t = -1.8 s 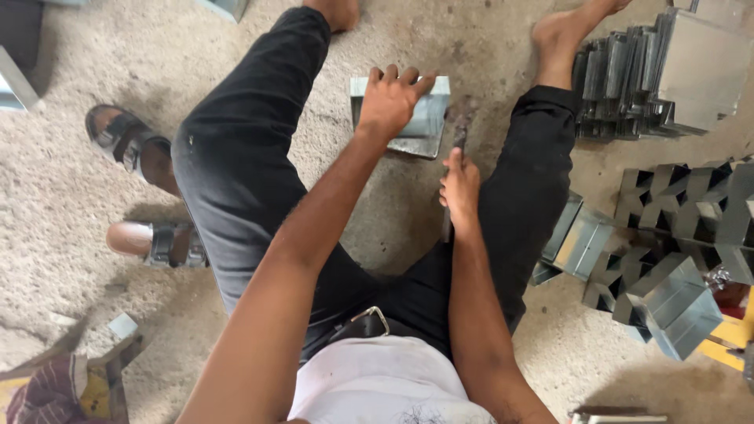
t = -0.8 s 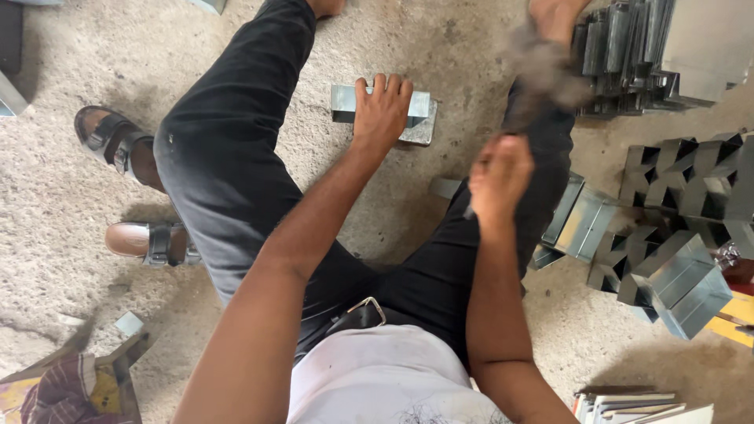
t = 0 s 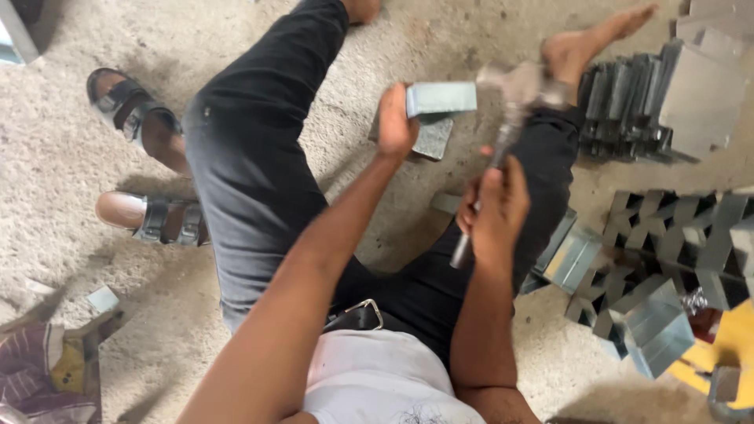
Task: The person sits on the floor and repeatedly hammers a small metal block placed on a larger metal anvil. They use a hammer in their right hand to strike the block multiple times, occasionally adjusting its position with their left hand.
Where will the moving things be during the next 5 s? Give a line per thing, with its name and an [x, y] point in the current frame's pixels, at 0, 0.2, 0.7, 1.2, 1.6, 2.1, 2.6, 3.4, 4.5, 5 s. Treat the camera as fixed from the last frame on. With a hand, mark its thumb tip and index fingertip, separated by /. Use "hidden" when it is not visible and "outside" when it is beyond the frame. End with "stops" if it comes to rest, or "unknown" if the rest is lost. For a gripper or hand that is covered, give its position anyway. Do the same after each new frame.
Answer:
ball-peen hammer: [505, 139] [522, 127] [443, 118] [450, 132] [448, 133] [483, 135] [447, 162] [471, 150] [478, 153] [491, 178]
shallow sheet-metal box: [441, 100] [442, 94] [446, 96] [446, 92] [441, 92] [422, 108] [401, 116] [398, 118] [427, 63] [435, 93]
left hand: [410, 109]/[414, 88] [409, 113]/[411, 89] [413, 107]/[416, 93] [412, 109]/[413, 87] [407, 110]/[410, 87] [394, 101]/[402, 77] [377, 103]/[383, 81] [375, 101]/[386, 79] [387, 68]/[399, 86] [390, 88]/[400, 104]
right hand: [491, 168]/[485, 150] [499, 172]/[540, 129] [426, 146]/[432, 110] [434, 169]/[448, 137] [440, 171]/[451, 139] [474, 158]/[495, 134] [446, 172]/[463, 151] [466, 162]/[485, 145] [464, 170]/[491, 156] [461, 193]/[468, 194]

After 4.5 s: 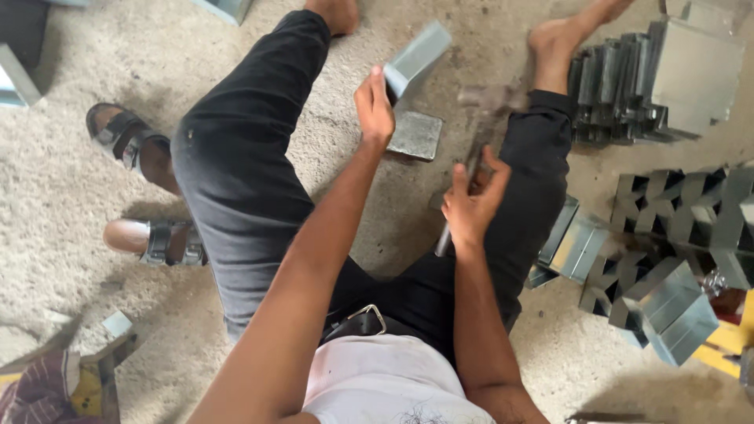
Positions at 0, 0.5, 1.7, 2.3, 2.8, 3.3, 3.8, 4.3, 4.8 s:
ball-peen hammer: [477, 147] [479, 171] [456, 150] [454, 163] [448, 170] [443, 170] [451, 175] [472, 170] [472, 170]
shallow sheet-metal box: [416, 61] [427, 91] [395, 120] [394, 120] [392, 121] [366, 36] hidden hidden hidden
shallow sheet-metal box: [558, 230] [558, 230] [558, 230] [558, 230] [558, 230] [558, 230] [558, 230] [552, 218] [654, 159]
left hand: [375, 70]/[389, 86] [380, 89]/[393, 105] [404, 109]/[409, 91] [363, 79]/[366, 80] [350, 74]/[352, 80] [344, 62]/[310, 29] [308, 49]/[286, 17] [352, 65]/[351, 52] [389, 83]/[385, 72]
right hand: [458, 166]/[484, 149] [454, 189]/[462, 190] [443, 170]/[471, 147] [441, 170]/[455, 157] [441, 172]/[452, 163] [434, 172]/[444, 165] [455, 195]/[474, 171] [522, 229]/[539, 219] [623, 178]/[629, 168]

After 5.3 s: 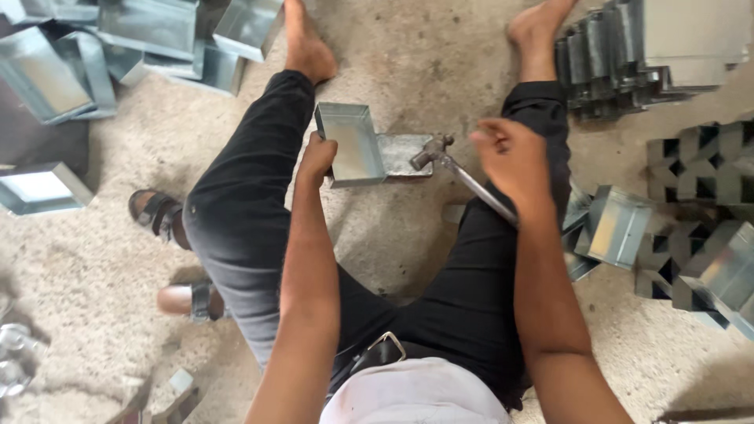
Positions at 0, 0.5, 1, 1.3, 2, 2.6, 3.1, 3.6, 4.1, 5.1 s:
ball-peen hammer: [465, 177] [452, 156] [447, 152] [481, 160] [533, 181] [457, 146] [516, 154] [576, 176] [445, 126] [466, 141]
shallow sheet-metal box: [350, 145] [378, 156] [395, 160] [413, 117] [384, 146] [382, 144] [379, 136] [430, 116] [430, 119] [422, 136]
left hand: [334, 145]/[327, 130] [367, 139]/[369, 119] [387, 136]/[396, 121] [387, 137]/[380, 109] [396, 137]/[399, 123] [396, 129]/[395, 123] [391, 129]/[391, 117] [404, 138]/[396, 121] [406, 138]/[397, 123] [397, 141]/[390, 121]
right hand: [477, 139]/[485, 128] [445, 178]/[454, 147] [437, 180]/[457, 149] [453, 186]/[490, 160] [495, 202]/[544, 185] [452, 167]/[460, 134] [486, 197]/[528, 158] [498, 210]/[527, 172] [426, 177]/[443, 144] [455, 173]/[469, 145]

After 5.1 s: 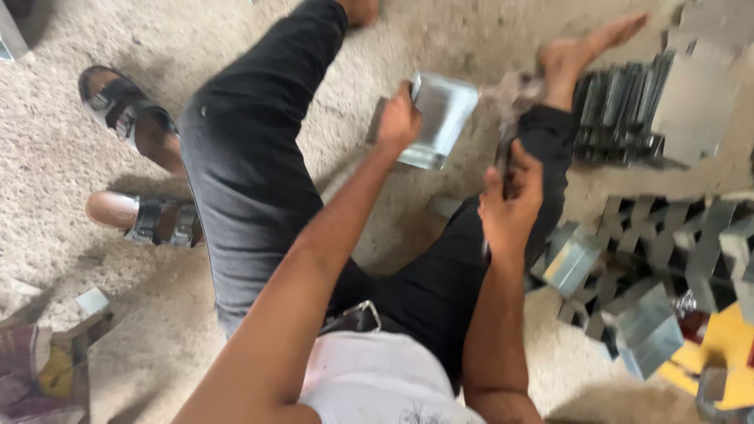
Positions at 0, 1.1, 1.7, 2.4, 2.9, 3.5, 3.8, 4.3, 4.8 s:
ball-peen hammer: [505, 141] [443, 157] [441, 173] [430, 153] [429, 155] [430, 151] [426, 155] [427, 153] [401, 149]
shallow sheet-metal box: [436, 120] [393, 90] [426, 71] [426, 98] [424, 103] [422, 99] [421, 105] [431, 96] [430, 99]
left hand: [412, 116]/[410, 94] [371, 95]/[361, 65] [389, 95]/[390, 67] [388, 113]/[394, 86] [386, 118]/[390, 93] [387, 120]/[390, 95] [389, 123]/[391, 97] [394, 130]/[415, 81] [393, 118]/[418, 81]
right hand: [488, 169]/[510, 146] [432, 178]/[448, 159] [430, 184]/[445, 171] [425, 171]/[437, 151] [425, 172]/[434, 153] [426, 170]/[433, 153] [423, 174]/[431, 158] [419, 160]/[417, 166] [405, 159]/[403, 164]

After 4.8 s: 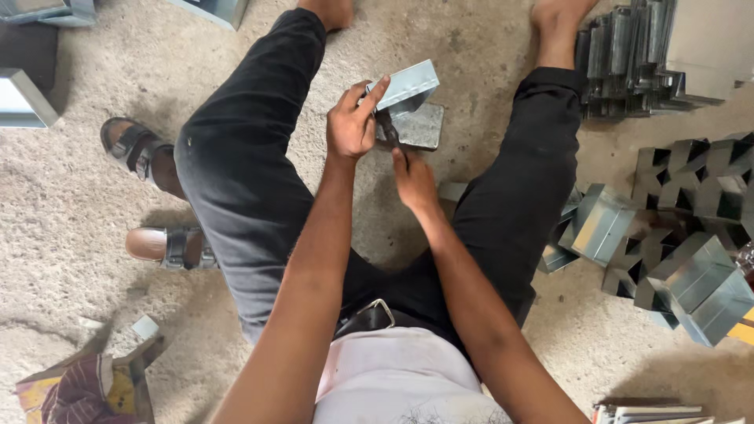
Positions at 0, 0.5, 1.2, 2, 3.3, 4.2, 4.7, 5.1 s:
ball-peen hammer: [394, 141] [399, 135] [446, 154] [457, 140] [455, 156] [618, 253] [434, 141] [429, 145]
shallow sheet-metal box: [403, 88] [404, 81] [388, 105] [386, 129] [373, 111] [426, 97] [432, 89] [433, 90]
left hand: [371, 114]/[386, 73] [385, 120]/[385, 77] [361, 115]/[337, 97] [367, 113]/[370, 86] [406, 100]/[392, 82] [389, 108]/[391, 90] [399, 100]/[405, 89] [399, 105]/[403, 85]
right hand: [397, 151]/[399, 156] [404, 146]/[404, 158] [442, 153]/[436, 172] [446, 157]/[463, 134] [444, 161]/[460, 147] [518, 264]/[574, 240] [433, 178]/[442, 157] [429, 175]/[436, 148]

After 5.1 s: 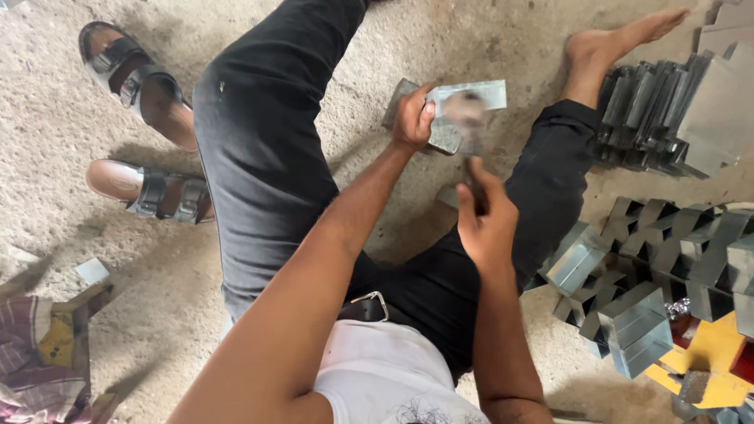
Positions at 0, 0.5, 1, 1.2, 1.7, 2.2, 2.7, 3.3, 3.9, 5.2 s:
ball-peen hammer: [470, 155] [480, 128] [494, 124] [507, 131] [567, 142] [513, 137] [491, 157] [562, 203] [480, 159] [489, 147]
shallow sheet-metal box: [467, 99] [464, 103] [459, 102] [465, 103] [431, 105] [433, 104] [426, 95] [472, 106] [469, 107] [416, 127]
left hand: [431, 105]/[437, 85] [430, 105]/[436, 86] [429, 103]/[434, 89] [443, 95]/[443, 82] [454, 85]/[438, 96] [455, 86]/[437, 100] [454, 72]/[429, 87] [435, 90]/[435, 106] [435, 92]/[434, 106] [425, 105]/[447, 91]
right hand: [461, 185]/[476, 160] [470, 158]/[486, 134] [478, 152]/[497, 134] [495, 161]/[512, 138] [538, 174]/[564, 161] [498, 157]/[514, 144] [476, 168]/[499, 151] [512, 226]/[552, 216] [469, 191]/[484, 173] [474, 161]/[497, 145]

